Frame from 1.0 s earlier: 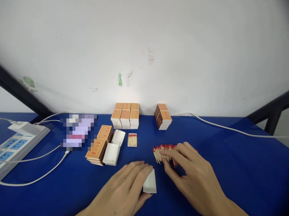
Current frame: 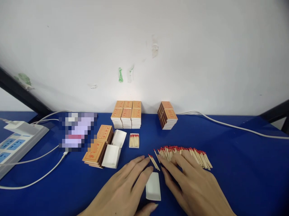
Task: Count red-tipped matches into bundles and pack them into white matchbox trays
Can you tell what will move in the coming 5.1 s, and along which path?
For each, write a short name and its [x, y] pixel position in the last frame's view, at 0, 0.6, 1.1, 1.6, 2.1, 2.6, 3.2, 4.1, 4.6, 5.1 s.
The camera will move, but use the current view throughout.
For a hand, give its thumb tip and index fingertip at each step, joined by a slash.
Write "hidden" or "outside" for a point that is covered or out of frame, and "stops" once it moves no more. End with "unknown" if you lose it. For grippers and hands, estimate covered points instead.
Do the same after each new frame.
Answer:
left hand: [152, 194]/[154, 167] [159, 211]/[156, 163] [159, 214]/[158, 161] [160, 215]/[157, 162] [161, 213]/[157, 159] [157, 202]/[156, 162] [157, 203]/[157, 165] [158, 206]/[155, 166] stops
right hand: [169, 167]/[159, 158] [178, 181]/[157, 157] [169, 181]/[156, 165] [167, 167]/[160, 162] [165, 160]/[159, 161] [168, 159]/[163, 160] [173, 158]/[165, 159] [172, 160]/[164, 157] [169, 162]/[161, 159] [169, 162]/[162, 163]

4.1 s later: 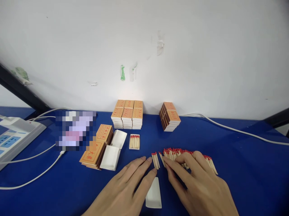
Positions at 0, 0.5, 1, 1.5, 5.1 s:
right hand: [175, 164]/[166, 160] [171, 165]/[162, 162] [171, 166]/[164, 166] [169, 167]/[161, 162] [171, 164]/[165, 161]

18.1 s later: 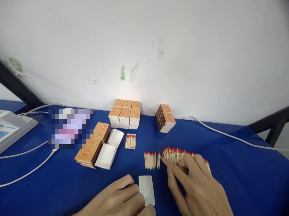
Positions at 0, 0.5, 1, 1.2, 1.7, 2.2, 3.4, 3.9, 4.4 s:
empty white matchbox tray: hidden hidden [153, 188] [152, 187] [153, 189] [153, 189] [151, 194] stops
right hand: [171, 169]/[164, 158] [169, 169]/[161, 156] [173, 166]/[166, 155] [174, 165]/[167, 155] [175, 165]/[168, 156] [174, 166]/[167, 156] [164, 167]/[160, 148] [169, 167]/[164, 155] [175, 167]/[171, 171]

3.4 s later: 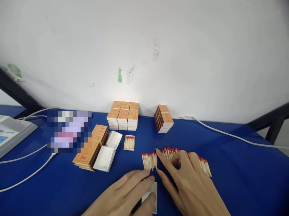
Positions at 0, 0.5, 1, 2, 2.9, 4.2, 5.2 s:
right hand: [163, 168]/[158, 149] [167, 168]/[162, 156] [173, 168]/[170, 172] [169, 165]/[163, 165] [158, 149]/[162, 152] [156, 152]/[158, 160] [167, 152]/[167, 157]

